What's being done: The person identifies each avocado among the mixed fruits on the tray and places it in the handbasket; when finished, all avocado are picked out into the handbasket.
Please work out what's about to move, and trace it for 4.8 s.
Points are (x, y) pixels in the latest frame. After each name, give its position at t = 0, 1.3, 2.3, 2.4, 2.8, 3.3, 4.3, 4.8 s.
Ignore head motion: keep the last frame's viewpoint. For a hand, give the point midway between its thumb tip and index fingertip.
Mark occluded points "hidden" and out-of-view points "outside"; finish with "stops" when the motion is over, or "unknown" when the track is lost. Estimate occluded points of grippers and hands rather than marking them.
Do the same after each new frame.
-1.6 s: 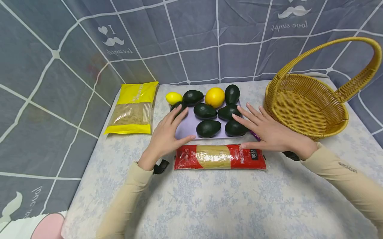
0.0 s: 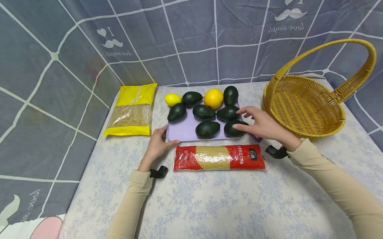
dark green avocado: (235, 129) (234, 128) (234, 128) (234, 128) (235, 127) (240, 119) (263, 103) (292, 92)
right hand: (235, 120) (233, 126) (233, 128) (233, 128) (233, 127) (237, 120) (258, 102) (291, 90)

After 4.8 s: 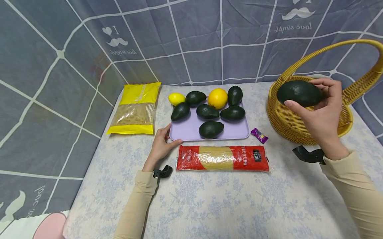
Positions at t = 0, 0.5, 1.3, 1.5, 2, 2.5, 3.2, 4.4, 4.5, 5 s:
dark green avocado: (300, 94) (327, 84) (309, 79) (305, 82) (296, 87) (291, 91) (291, 93) (292, 96) stops
right hand: (298, 91) (324, 80) (304, 78) (302, 80) (294, 85) (287, 90) (293, 92) (294, 92) (294, 90) (302, 93)

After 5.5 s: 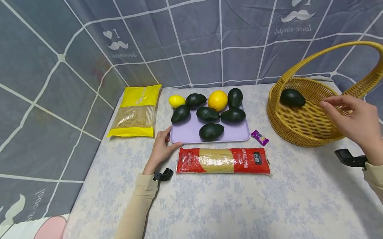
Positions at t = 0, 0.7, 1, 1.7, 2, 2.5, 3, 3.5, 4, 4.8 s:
right hand: (323, 104) (292, 102) (270, 102) (229, 111) (220, 114) (208, 125) (204, 132) stops

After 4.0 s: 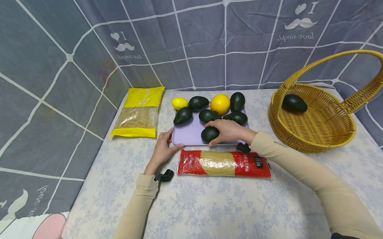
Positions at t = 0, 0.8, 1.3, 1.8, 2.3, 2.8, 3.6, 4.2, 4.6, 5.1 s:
dark green avocado: (212, 135) (213, 132) (211, 127) (213, 119) (229, 108) (263, 97) (325, 95) (357, 91) (358, 89) (341, 91)
right hand: (205, 136) (205, 134) (203, 128) (205, 118) (224, 108) (260, 97) (326, 92) (361, 88) (359, 85) (339, 86)

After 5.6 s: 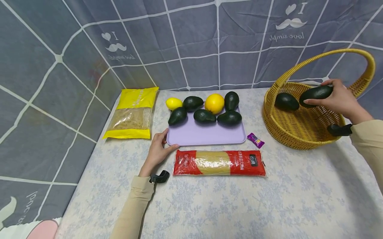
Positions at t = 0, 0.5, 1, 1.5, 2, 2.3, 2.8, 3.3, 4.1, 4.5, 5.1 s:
dark green avocado: (316, 96) (311, 101) (306, 102) (306, 100) (305, 100) stops
right hand: (315, 91) (310, 99) (305, 98) (305, 93) (303, 92) (304, 93) (309, 93) (305, 96) (299, 93) (269, 95) (234, 102)

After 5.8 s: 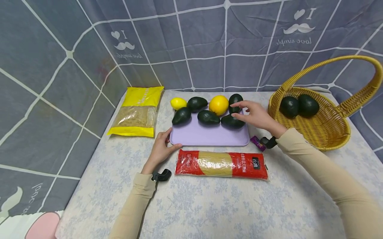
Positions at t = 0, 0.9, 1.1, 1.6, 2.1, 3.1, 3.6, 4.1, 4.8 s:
dark green avocado: (233, 121) (233, 120) (233, 120) (233, 120) (233, 120) (240, 116) (256, 104) (294, 94) (327, 93)
right hand: (230, 111) (229, 117) (229, 118) (229, 119) (228, 120) (235, 116) (255, 103) (297, 90) (333, 88)

